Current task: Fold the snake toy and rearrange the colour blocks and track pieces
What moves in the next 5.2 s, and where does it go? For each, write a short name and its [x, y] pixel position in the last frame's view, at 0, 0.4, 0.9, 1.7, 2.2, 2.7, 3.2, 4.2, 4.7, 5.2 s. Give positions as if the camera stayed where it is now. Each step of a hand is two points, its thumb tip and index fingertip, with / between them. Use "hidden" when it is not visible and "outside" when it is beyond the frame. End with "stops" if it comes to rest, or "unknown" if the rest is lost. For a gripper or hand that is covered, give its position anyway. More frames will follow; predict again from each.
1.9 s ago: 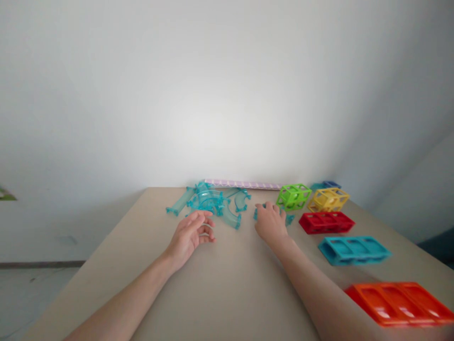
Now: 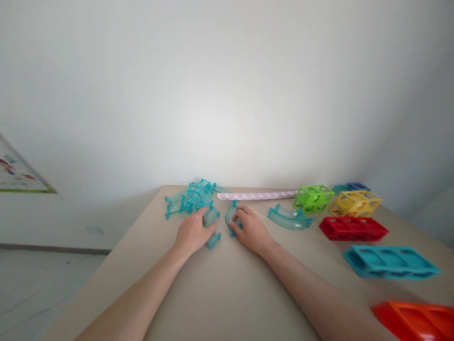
curved clear teal track half: [212, 225] [205, 223] [199, 202] [216, 232] [214, 232] [220, 234] [215, 226] [210, 260] [229, 244] [261, 241]
curved clear teal track half: [231, 218] [235, 217] [245, 211] [224, 221] [221, 230] [222, 234] [216, 226] [210, 260] [230, 244] [261, 241]
left hand: [214, 223]/[212, 209] [207, 218]/[204, 201] [198, 213]/[199, 196] [218, 215]/[213, 200] [214, 214]/[211, 203] [211, 205]/[211, 211] [204, 203]/[203, 208] [226, 231]/[227, 228] [222, 222]/[224, 221] [219, 223]/[222, 222]
right hand: [234, 224]/[232, 221] [242, 220]/[234, 210] [246, 214]/[241, 204] [225, 227]/[228, 217] [223, 230]/[224, 225] [226, 228]/[222, 228] [226, 231]/[227, 211] [211, 288]/[207, 259] [245, 247]/[235, 235] [250, 242]/[252, 233]

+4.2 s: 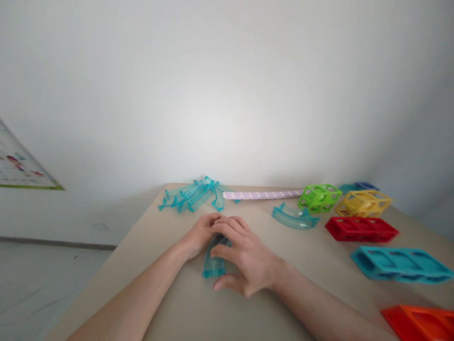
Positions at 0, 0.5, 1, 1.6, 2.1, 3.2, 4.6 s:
curved clear teal track half: [214, 258] [234, 242] [266, 240] [290, 236] [308, 237] stops
curved clear teal track half: [215, 258] [235, 242] [266, 240] [290, 236] [308, 237] stops
curved clear teal track half: [219, 199] [219, 199] [219, 199] [219, 199] [219, 199] [219, 203] [233, 195]
left hand: [230, 230]/[231, 226] [226, 220]/[228, 219] [223, 221]/[226, 220] [223, 221]/[226, 220] [221, 218]/[222, 216] [198, 204]/[194, 194] [189, 199]/[186, 198]
right hand: [216, 285]/[212, 257] [249, 246]/[239, 233] [254, 240]/[257, 232] [273, 222]/[279, 203] [260, 222]/[257, 210] [224, 208]/[225, 209] [228, 210]/[221, 203]

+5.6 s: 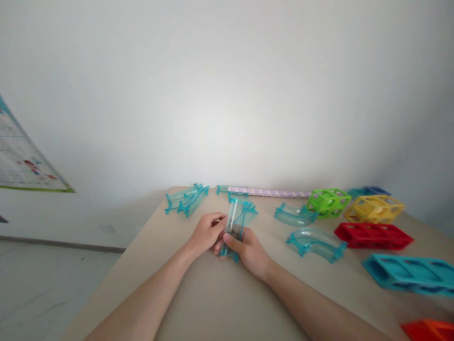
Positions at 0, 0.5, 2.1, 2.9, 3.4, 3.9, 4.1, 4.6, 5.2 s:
curved clear teal track half: [316, 242] [316, 242] [316, 242] [315, 241] [308, 235] [314, 236] stops
curved clear teal track half: [316, 242] [316, 242] [316, 242] [315, 241] [308, 235] [314, 236] stops
straight clear teal track tube: [236, 225] [241, 215] [237, 225] [232, 236] [232, 237] [248, 239] [254, 237] [275, 257] [335, 268]
left hand: [229, 216]/[232, 223] [224, 222]/[217, 232] [231, 219]/[240, 228] [236, 229]/[234, 231] [235, 230]/[234, 230] [239, 235]/[246, 228] [232, 225]/[241, 226] [247, 251]/[250, 249] [243, 244]/[247, 246]
right hand: [226, 236]/[222, 242] [241, 214]/[236, 220] [243, 213]/[237, 227] [289, 221]/[294, 210] [288, 212]/[291, 206] [252, 247]/[247, 220] [270, 251]/[250, 224] [246, 268]/[247, 248] [295, 263]/[296, 261]

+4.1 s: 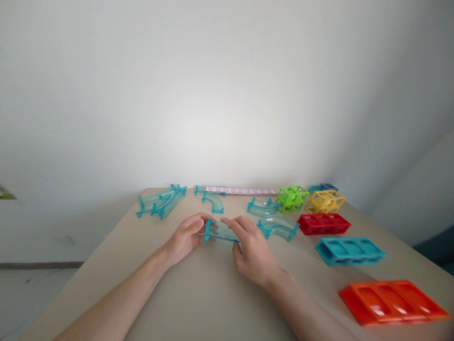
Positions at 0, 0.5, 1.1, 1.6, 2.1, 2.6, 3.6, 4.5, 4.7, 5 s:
straight clear teal track tube: [226, 232] [244, 249] [293, 253] stops
wavy clear teal track tube: [169, 202] [169, 202] [169, 202] [169, 202] [169, 202] [172, 199] [172, 192] [200, 217] stops
left hand: [205, 222]/[214, 223] [219, 246]/[223, 245] [215, 240]/[220, 242] [215, 233]/[218, 237] [172, 207]/[172, 200] [166, 206]/[167, 205] [170, 202]/[173, 203] [201, 214]/[197, 214] [201, 213]/[197, 210] [196, 211]/[194, 209]
right hand: [240, 244]/[223, 220] [217, 262]/[220, 243] [262, 252]/[263, 250] [255, 246]/[248, 243] [214, 220]/[214, 205] [208, 227]/[202, 216] [202, 221]/[201, 209] [203, 217]/[204, 204] [204, 216]/[202, 209] [206, 214]/[203, 211]

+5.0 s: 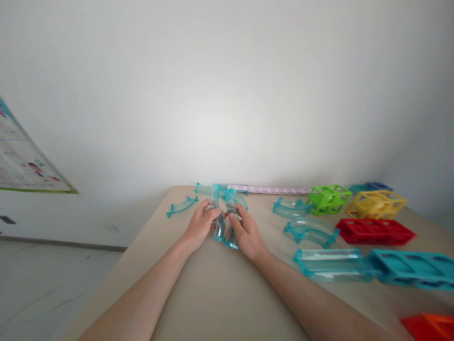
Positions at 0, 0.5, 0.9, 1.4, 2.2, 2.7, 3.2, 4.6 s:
wavy clear teal track tube: [226, 218] [224, 218] [224, 219] [225, 220] [234, 231] [252, 219] [264, 208] [266, 214]
left hand: [220, 209]/[218, 208] [225, 214]/[223, 211] [226, 215]/[224, 212] [227, 215]/[223, 215] [228, 219]/[232, 217] [232, 226]/[241, 221] [231, 226]/[239, 222] [192, 212]/[191, 201]
right hand: [230, 213]/[227, 210] [227, 216]/[225, 209] [227, 216]/[224, 211] [228, 215]/[225, 210] [242, 229]/[230, 224] [239, 224]/[243, 220] [252, 220]/[248, 214] [229, 222]/[231, 207]

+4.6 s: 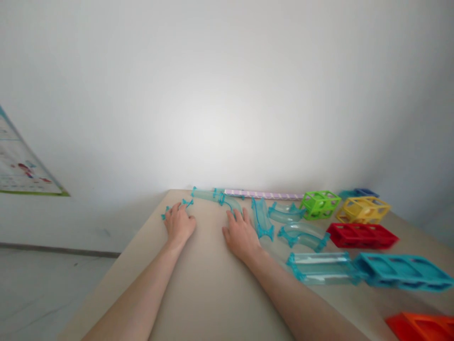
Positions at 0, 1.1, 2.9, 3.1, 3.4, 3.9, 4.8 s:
curved clear teal track half: [178, 207] [211, 217] [209, 247] [210, 247] [209, 222] [210, 224] [217, 229]
curved clear teal track half: [232, 204] [229, 211] [214, 245] [214, 245] [211, 222] [213, 224] [220, 231]
left hand: [189, 216]/[188, 205] [215, 214]/[213, 221] unknown
right hand: [226, 226]/[228, 211] [231, 223]/[230, 208] [223, 242]/[211, 231] [225, 240]/[208, 222] [226, 223]/[225, 206] [215, 231]/[215, 216] [218, 231]/[218, 211]

